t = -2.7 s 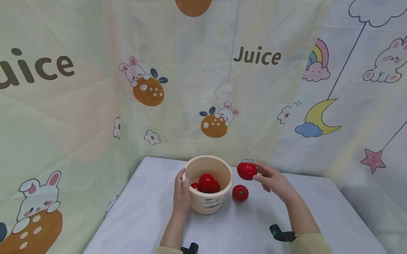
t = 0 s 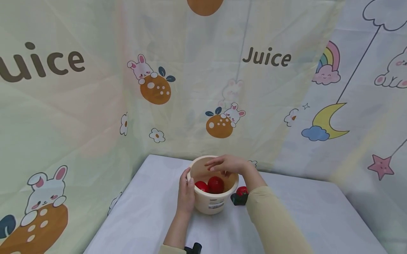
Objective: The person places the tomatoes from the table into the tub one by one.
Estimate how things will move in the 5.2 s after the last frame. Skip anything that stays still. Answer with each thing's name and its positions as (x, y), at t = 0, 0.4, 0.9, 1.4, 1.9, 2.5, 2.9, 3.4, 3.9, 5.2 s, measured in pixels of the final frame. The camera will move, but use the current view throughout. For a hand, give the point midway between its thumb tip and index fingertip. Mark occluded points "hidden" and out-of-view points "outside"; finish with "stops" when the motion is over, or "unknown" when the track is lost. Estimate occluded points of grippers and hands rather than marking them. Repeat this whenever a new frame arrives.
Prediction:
red tomato with green stem: (242, 192) (242, 192) (242, 192) (242, 192) (242, 192) (245, 195) (245, 195) (245, 194) (246, 182) (230, 158)
right hand: (210, 169) (214, 165) (230, 164) (246, 178) (247, 189) (247, 193) (247, 193) (247, 192) (248, 181) (232, 156)

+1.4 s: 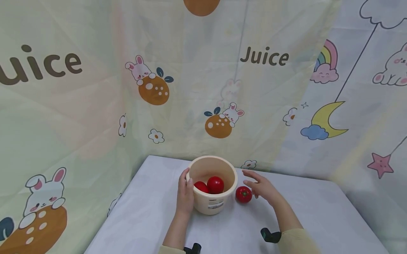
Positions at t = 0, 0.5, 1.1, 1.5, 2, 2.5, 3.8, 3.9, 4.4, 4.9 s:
red tomato with green stem: (244, 194) (244, 194) (244, 195) (244, 195) (244, 194) (245, 182) (228, 158) (226, 159) (216, 168) (209, 186)
right hand: (245, 178) (246, 189) (246, 192) (246, 193) (246, 192) (247, 180) (231, 156) (228, 158) (216, 167) (210, 171)

